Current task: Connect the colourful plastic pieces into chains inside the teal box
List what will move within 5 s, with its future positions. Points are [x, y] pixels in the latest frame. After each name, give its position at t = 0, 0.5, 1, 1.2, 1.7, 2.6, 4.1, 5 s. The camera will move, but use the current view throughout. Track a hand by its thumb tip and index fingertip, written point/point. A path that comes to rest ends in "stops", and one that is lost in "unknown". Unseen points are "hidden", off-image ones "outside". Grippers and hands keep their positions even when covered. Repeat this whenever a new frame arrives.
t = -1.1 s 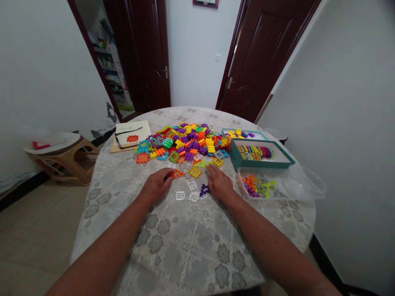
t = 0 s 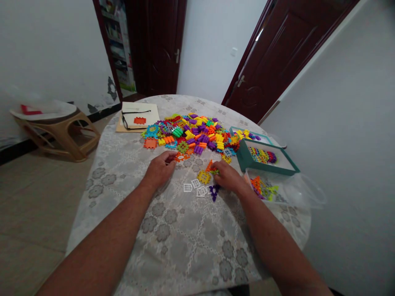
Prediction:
purple triangle piece: [214, 192] [214, 192] [214, 192] [214, 192] [214, 192] [214, 192] [214, 192] [227, 176]
orange triangle piece: [181, 157] [188, 163] [188, 165] [189, 166] [191, 167] [191, 169] [261, 181] hidden
lime green triangle piece: [215, 172] [218, 173] [218, 172] [221, 165] [218, 166] [214, 168] hidden hidden
left hand: [175, 163]/[178, 155] [183, 168]/[187, 161] [185, 169]/[188, 163] [186, 170]/[189, 164] [187, 171]/[191, 164] [187, 172]/[192, 166] [197, 184]/[199, 177] [193, 182]/[196, 178]
right hand: [218, 176]/[212, 170] [216, 175]/[214, 169] [215, 174]/[213, 171] [219, 165]/[217, 162] [214, 173]/[210, 167] [215, 172]/[212, 167] [264, 170]/[272, 172] [228, 179]/[224, 177]

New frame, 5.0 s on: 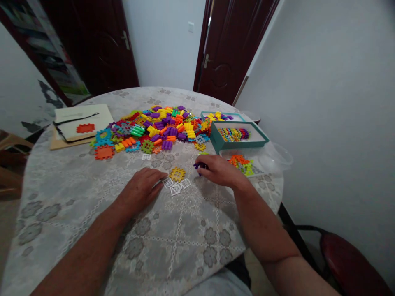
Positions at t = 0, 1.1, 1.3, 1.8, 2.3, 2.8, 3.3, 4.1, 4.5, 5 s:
yellow square piece: [178, 173] [178, 173] [178, 173] [178, 173] [176, 181] [176, 181] [171, 175] [170, 176] stops
lime green square piece: [203, 156] [203, 156] [203, 156] [203, 156] [203, 156] [203, 156] [192, 166] [168, 174] [165, 173] [165, 175]
white window insert: hidden hidden hidden hidden [182, 169] [198, 170] [193, 177] stops
left hand: [163, 184]/[168, 178] [142, 181]/[155, 174] [152, 180]/[163, 172] [169, 190]/[173, 183] [168, 189]/[175, 180] [175, 188]/[173, 178] [164, 180]/[171, 172] [161, 177]/[164, 172] [161, 178]/[165, 175] [163, 180]/[167, 175]
right hand: [199, 170]/[195, 169] [202, 164]/[197, 157] [200, 164]/[196, 163] [188, 163]/[185, 161] [184, 166]/[180, 164] [199, 166]/[193, 167] [197, 163]/[196, 159] [177, 174]/[170, 171] [176, 176]/[167, 173] [183, 167]/[175, 164]

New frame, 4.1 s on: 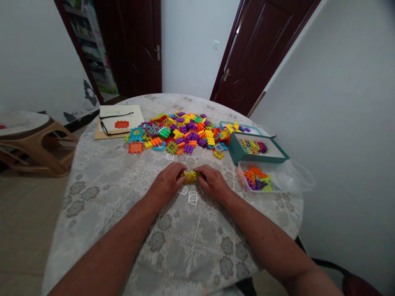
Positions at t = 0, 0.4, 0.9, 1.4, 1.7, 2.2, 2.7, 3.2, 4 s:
yellow square piece: [218, 154] [218, 154] [218, 154] [215, 157] [212, 163] [209, 163] [190, 174] stops
right hand: [198, 176]/[192, 172] [197, 178]/[190, 173] [204, 170]/[197, 166] [211, 166]/[212, 161] [211, 168]/[213, 161] [210, 165]/[208, 155] [197, 174]/[189, 173] [211, 161]/[210, 152] [211, 162]/[209, 164]

